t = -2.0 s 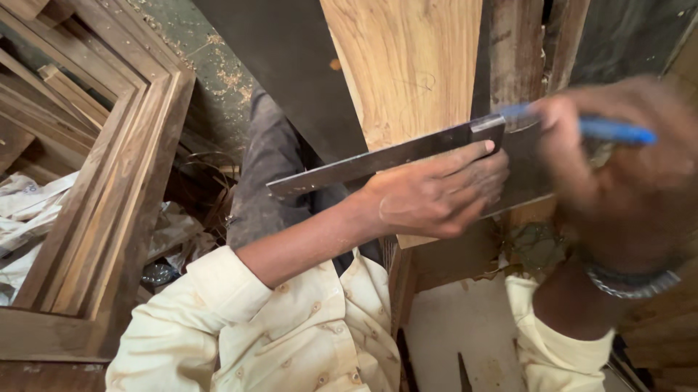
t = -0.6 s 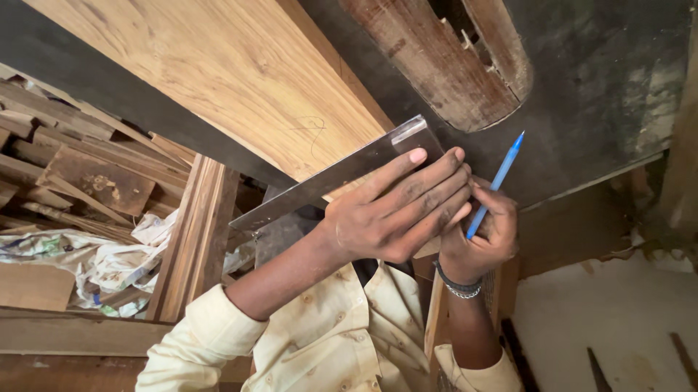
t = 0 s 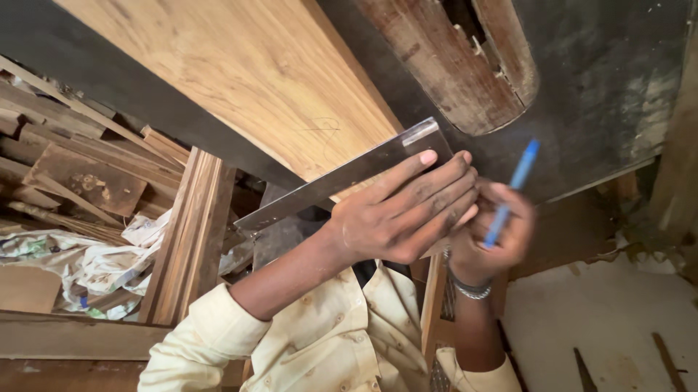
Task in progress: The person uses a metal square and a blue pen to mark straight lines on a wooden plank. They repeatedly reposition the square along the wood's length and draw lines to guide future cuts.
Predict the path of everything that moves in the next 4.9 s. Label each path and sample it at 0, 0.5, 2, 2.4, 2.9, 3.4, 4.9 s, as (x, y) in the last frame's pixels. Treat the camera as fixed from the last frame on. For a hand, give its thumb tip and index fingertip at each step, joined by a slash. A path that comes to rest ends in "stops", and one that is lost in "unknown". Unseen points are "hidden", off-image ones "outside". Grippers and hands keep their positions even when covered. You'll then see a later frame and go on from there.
metal try square: (360, 169) (370, 155) (301, 168) (301, 169) (276, 149) (267, 144) (275, 143)
blue pen: (511, 193) (384, 216) (496, 151) (471, 173) (466, 153) (463, 153) (477, 160)
left hand: (452, 214)/(471, 193) (431, 213)/(438, 204) (408, 204)/(412, 176) (402, 206)/(421, 190) (391, 192)/(415, 161) (389, 190)/(413, 161) (383, 183)/(411, 154)
right hand: (462, 211)/(502, 194) (367, 206)/(350, 184) (463, 166)/(472, 153) (420, 201)/(453, 177) (408, 185)/(445, 164) (403, 194)/(444, 166) (408, 193)/(455, 172)

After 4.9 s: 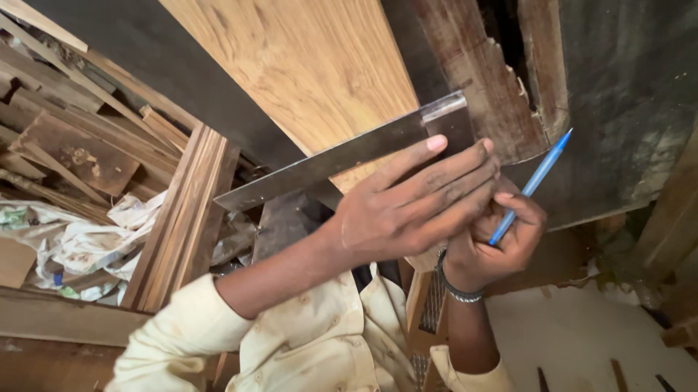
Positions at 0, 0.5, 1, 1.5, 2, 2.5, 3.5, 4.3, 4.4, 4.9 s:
metal try square: (365, 147) (362, 148) (364, 150) (410, 146) (402, 153) (359, 147) (558, 318) stops
blue pen: (531, 186) (527, 182) (544, 190) (441, 210) (399, 216) (620, 177) (520, 235) (487, 320) (470, 345) (417, 277)
light wooden plank: (311, 71) (311, 71) (311, 71) (311, 71) (311, 71) (311, 71) (350, 129) (344, 173) (344, 192) (260, 270)
left hand: (452, 197)/(484, 173) (454, 196)/(482, 168) (457, 198)/(491, 167) (460, 223)/(478, 199) (460, 226)/(479, 208) (450, 197)/(480, 178) (443, 192)/(450, 176) (391, 215)/(384, 152) (366, 226)/(368, 155) outside/(416, 275)
right hand: (459, 208)/(506, 194) (454, 205)/(501, 191) (477, 208)/(533, 188) (423, 210)/(427, 174) (387, 214)/(385, 199) (588, 183)/(594, 154) (431, 261)/(511, 224) (414, 296)/(463, 322) (402, 330)/(438, 358) (373, 354)/(391, 245)

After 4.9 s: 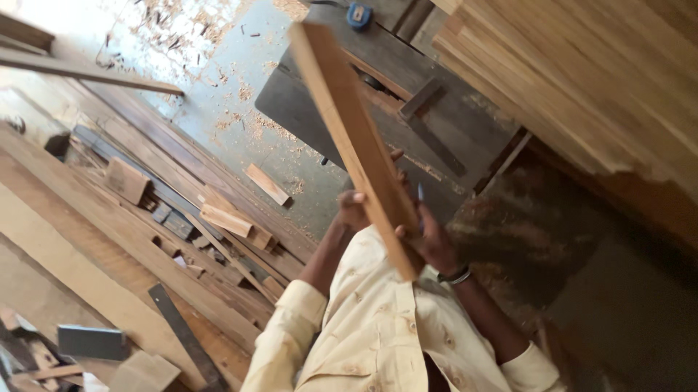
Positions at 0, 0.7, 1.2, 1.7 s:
metal try square: (421, 130) (421, 130) (421, 130) outside
blue pen: (421, 196) (453, 118) (458, 102) (442, 157)
light wooden plank: (354, 142) (372, 78) (356, 32) (356, 32)
left hand: (360, 199)/(401, 153) (399, 129)/(400, 139) (392, 21)/(423, 5) outside
right hand: (398, 230)/(412, 192) (418, 151)/(441, 107) (414, 109)/(456, 84) (452, 138)/(457, 130)

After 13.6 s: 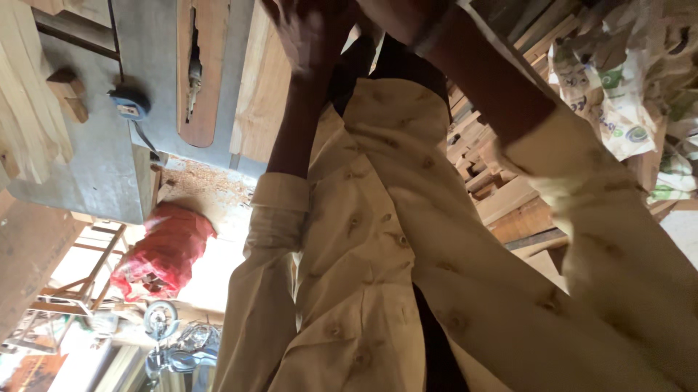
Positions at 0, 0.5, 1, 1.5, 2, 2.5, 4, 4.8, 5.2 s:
metal try square: hidden hidden hidden (271, 13) (260, 54) (263, 48) (279, 74) (276, 68) (266, 70)
blue pen: hidden hidden hidden outside outside outside (242, 78) (232, 96) (244, 99)

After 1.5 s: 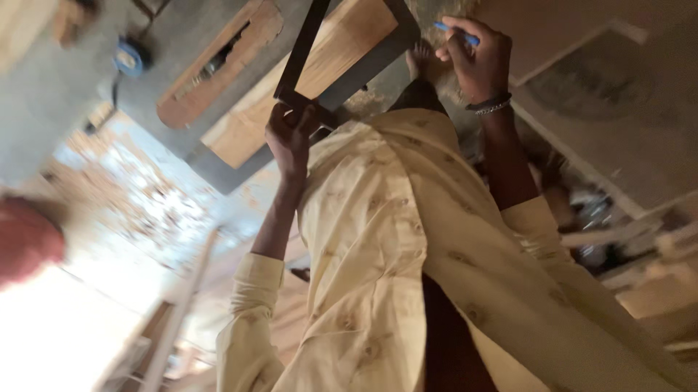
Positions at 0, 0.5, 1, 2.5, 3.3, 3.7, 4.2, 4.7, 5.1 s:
metal try square: (301, 49) (254, 77) (256, 74) (268, 98) (266, 93) (258, 90) (253, 92) stops
blue pen: (458, 33) (362, 33) (318, 22) (245, 85) (225, 95) (235, 102) (225, 91) (212, 71) (224, 67)
left hand: (310, 106)/(303, 101) (284, 105)/(288, 98) (273, 86)/(287, 85) (266, 99)/(272, 98) (268, 94)/(271, 97) (267, 96)/(270, 99) (267, 101)/(270, 104) stops
right hand: (451, 29)/(446, 19) (336, 29)/(359, 38) (308, 37)/(311, 35) (246, 97)/(247, 91) (236, 107)/(242, 104) (237, 108)/(237, 105) (230, 99)/(230, 98) (217, 78)/(216, 80) (223, 74)/(223, 74)

